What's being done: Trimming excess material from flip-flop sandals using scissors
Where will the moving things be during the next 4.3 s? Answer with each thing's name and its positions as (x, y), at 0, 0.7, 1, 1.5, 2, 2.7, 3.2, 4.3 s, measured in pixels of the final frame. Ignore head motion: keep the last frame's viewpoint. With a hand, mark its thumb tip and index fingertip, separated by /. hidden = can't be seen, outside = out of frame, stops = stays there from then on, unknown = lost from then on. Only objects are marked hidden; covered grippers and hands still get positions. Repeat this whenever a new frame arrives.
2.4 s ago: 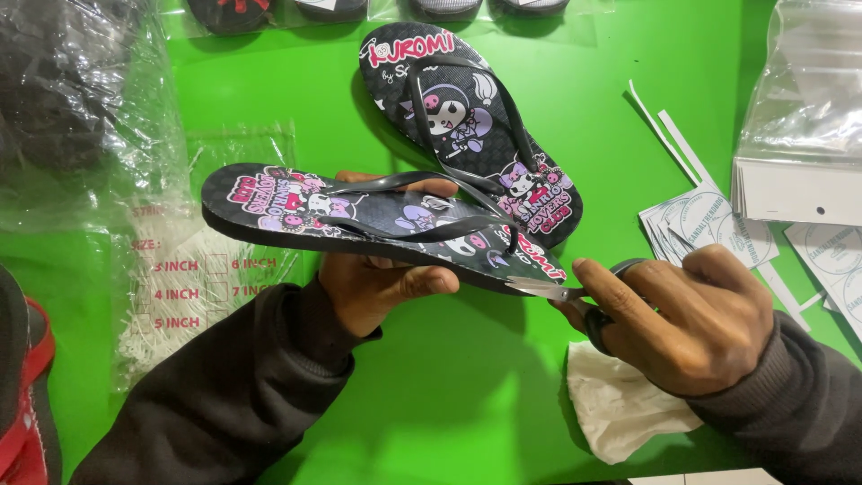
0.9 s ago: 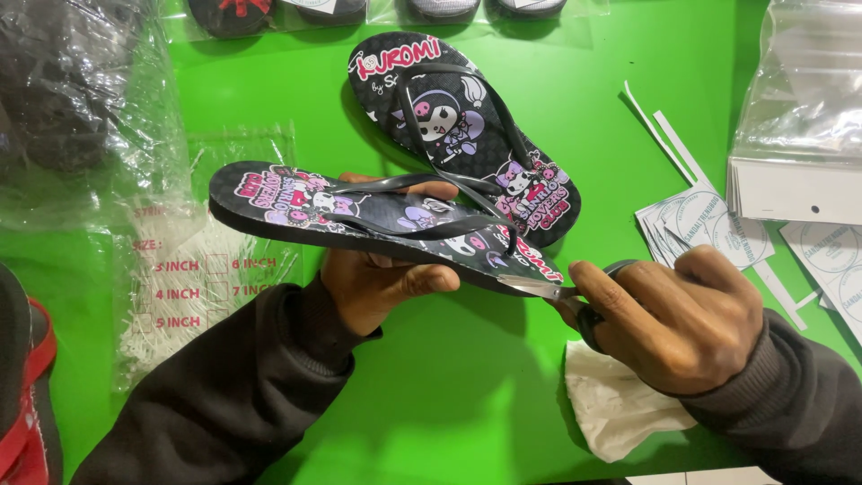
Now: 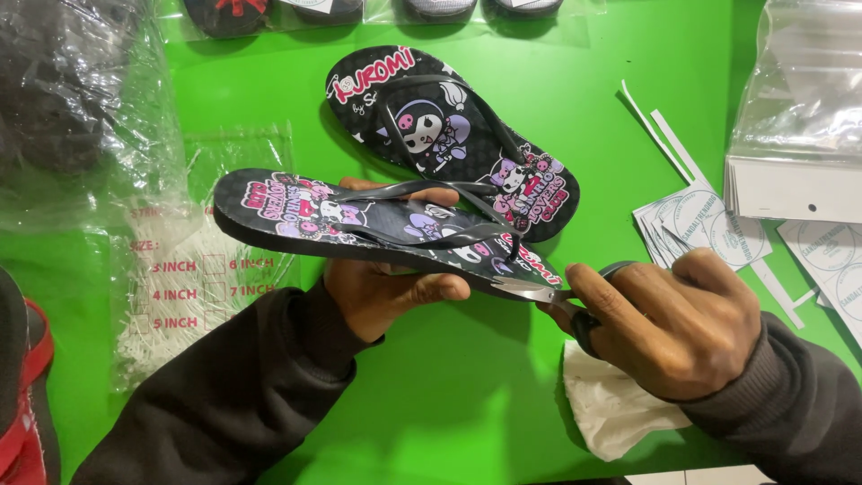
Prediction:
black Kuromi flip-flop: (388, 232) (391, 234) (392, 233) (397, 237) (400, 239) (404, 244) (407, 247) (405, 252)
left hand: (459, 295)/(420, 194) (464, 297)/(398, 195) (467, 296)/(411, 203) (479, 295)/(445, 215) (482, 297)/(453, 221) (490, 298)/(457, 227) (496, 309)/(446, 225) (498, 311)/(471, 225)
right hand: (552, 301)/(579, 277) (554, 299)/(580, 284) (561, 299)/(583, 279) (555, 307)/(579, 285) (548, 308)/(576, 281) (559, 310)/(577, 285) (547, 320)/(575, 284) (581, 345)/(559, 281)

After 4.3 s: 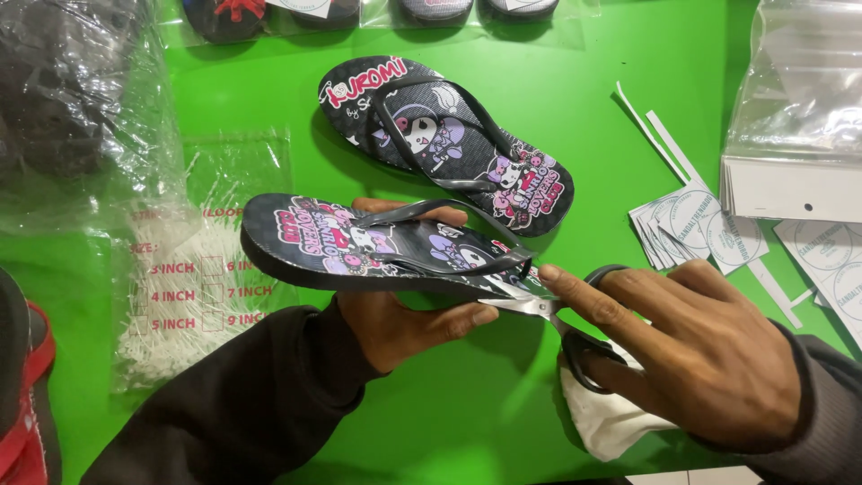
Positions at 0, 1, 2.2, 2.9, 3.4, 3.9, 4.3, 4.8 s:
black Kuromi flip-flop: (400, 252) (393, 246) (391, 246) (392, 247) (392, 245) (393, 246) (385, 263) (421, 290)
black-handled scissors: (558, 311) (542, 303) (543, 306) (545, 308) (542, 306) (542, 305) (589, 287) (638, 216)
left hand: (492, 310)/(465, 225) (480, 305)/(442, 216) (481, 307)/(424, 210) (481, 314)/(424, 212) (481, 311)/(431, 218) (481, 309)/(448, 222) (468, 305)/(475, 272) (476, 333)/(413, 223)
right hand: (576, 344)/(552, 280) (570, 328)/(554, 280) (567, 333)/(551, 288) (569, 333)/(554, 287) (567, 332)/(550, 284) (569, 330)/(552, 288) (566, 310)/(592, 264) (594, 268)/(611, 212)

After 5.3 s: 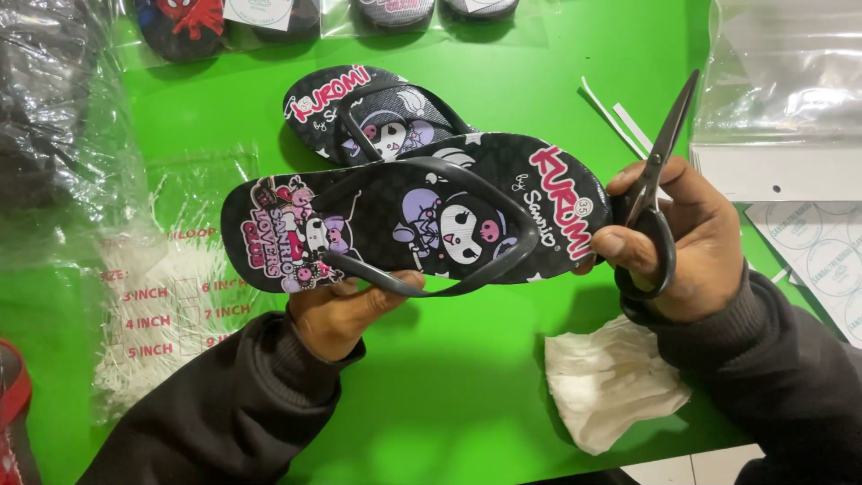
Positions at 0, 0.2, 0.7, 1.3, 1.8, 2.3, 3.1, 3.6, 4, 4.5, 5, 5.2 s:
black Kuromi flip-flop: (418, 218) (419, 214) (443, 189) (457, 200) (453, 219) (406, 282) (361, 263) (358, 254) stops
black-handled scissors: (649, 191) (654, 189) (684, 158) (685, 167) (637, 223) (555, 305) (542, 295) (537, 300) stops
left hand: (391, 279)/(413, 279) (403, 278)/(407, 259) (323, 232)/(300, 193) (373, 247)/(337, 218) (367, 231)/(337, 200) (454, 370)/(445, 270) (397, 306)/(400, 276) (394, 304)/(400, 271) (392, 296)/(398, 271) stops
right hand: (598, 242)/(617, 195) (600, 243)/(620, 194) (620, 199)/(651, 159) (616, 206)/(664, 152) (587, 240)/(623, 192) (560, 299)/(550, 282) (562, 297)/(546, 265) (551, 303)/(537, 274) (553, 303)/(536, 274) (535, 312)/(536, 274) (543, 309)/(536, 277) (536, 312)/(534, 277)

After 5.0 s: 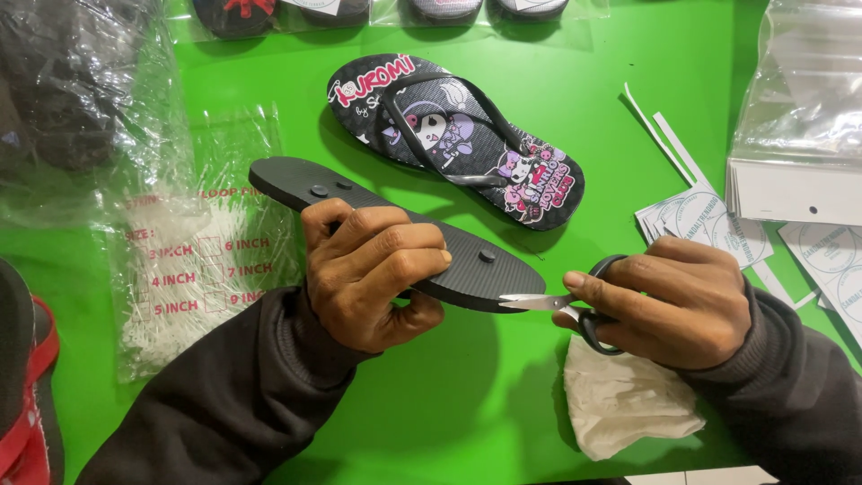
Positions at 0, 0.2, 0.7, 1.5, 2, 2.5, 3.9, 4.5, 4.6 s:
left hand: (430, 277)/(441, 261) (431, 279)/(443, 260) (431, 278)/(443, 261) (433, 277)/(447, 261) (437, 275)/(451, 259) (437, 273)/(451, 261) (442, 274)/(457, 262) stops
right hand: (574, 312)/(570, 279) (566, 314)/(568, 279) (566, 315)/(570, 277) (561, 316)/(568, 279) (560, 317)/(565, 277) (561, 310)/(567, 276) (558, 321)/(565, 280) stops

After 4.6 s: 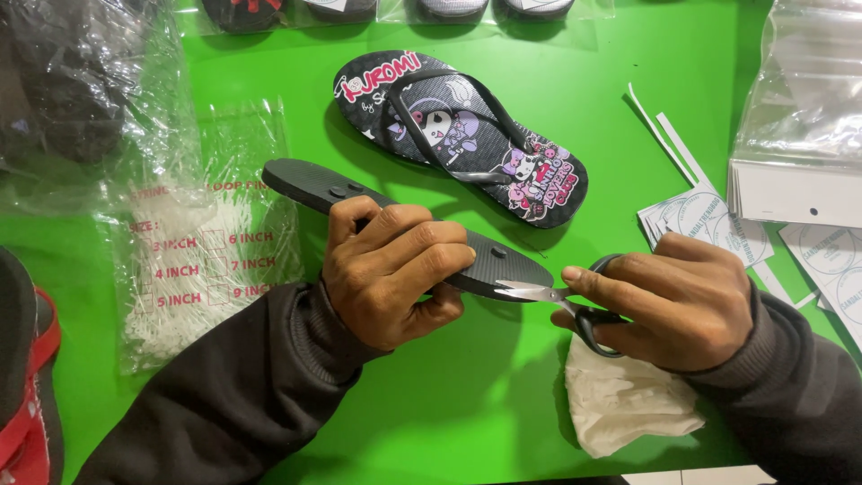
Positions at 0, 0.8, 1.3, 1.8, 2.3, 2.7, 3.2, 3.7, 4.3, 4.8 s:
black Kuromi flip-flop: (408, 234) (408, 235) (409, 236) (411, 239) (411, 239) (414, 245) (415, 249) (418, 253) (420, 260) (421, 261)
black-handled scissors: (564, 296) (565, 297) (564, 296) (564, 297) (566, 297) (566, 303) (568, 304) (573, 305) (577, 308) (580, 310)
left hand: (450, 270)/(464, 258) (450, 273)/(467, 258) (448, 269)/(471, 259) (454, 272)/(474, 262) (453, 273)/(473, 264) (460, 280)/(481, 270) (460, 280)/(481, 273) (468, 284)/(486, 275) (469, 289)/(488, 279) (471, 292)/(486, 282)
right hand: (565, 316)/(568, 276) (563, 316)/(568, 277) (563, 314)/(568, 276) (563, 317)/(571, 275) (567, 316)/(568, 278) (565, 321)/(573, 281) (570, 324)/(572, 284) (574, 319)/(581, 283) (577, 335)/(582, 291) (609, 331)/(585, 289)

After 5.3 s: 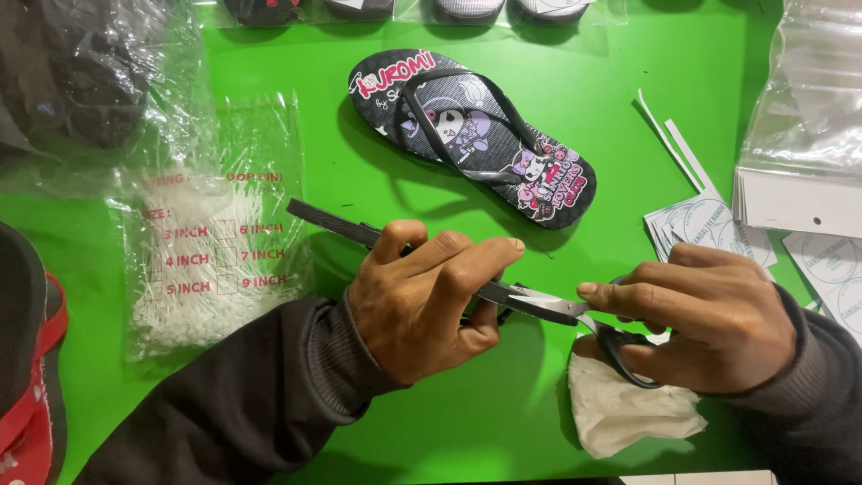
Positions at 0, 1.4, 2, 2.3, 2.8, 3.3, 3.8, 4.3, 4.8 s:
black-handled scissors: (583, 311) (579, 315) (582, 319) (578, 320) (579, 323) (574, 328) stops
left hand: (483, 290)/(509, 250) (468, 286)/(521, 259) (472, 293)/(524, 264) (469, 294)/(525, 266) (470, 296)/(525, 267) (475, 304)/(528, 269) stops
right hand: (592, 336)/(587, 295) (584, 350)/(583, 299) (600, 335)/(588, 306) (582, 347)/(583, 308) (588, 358)/(585, 312) (579, 363)/(576, 315) (580, 369)/(574, 313) (582, 368)/(579, 318) (573, 369)/(574, 321)

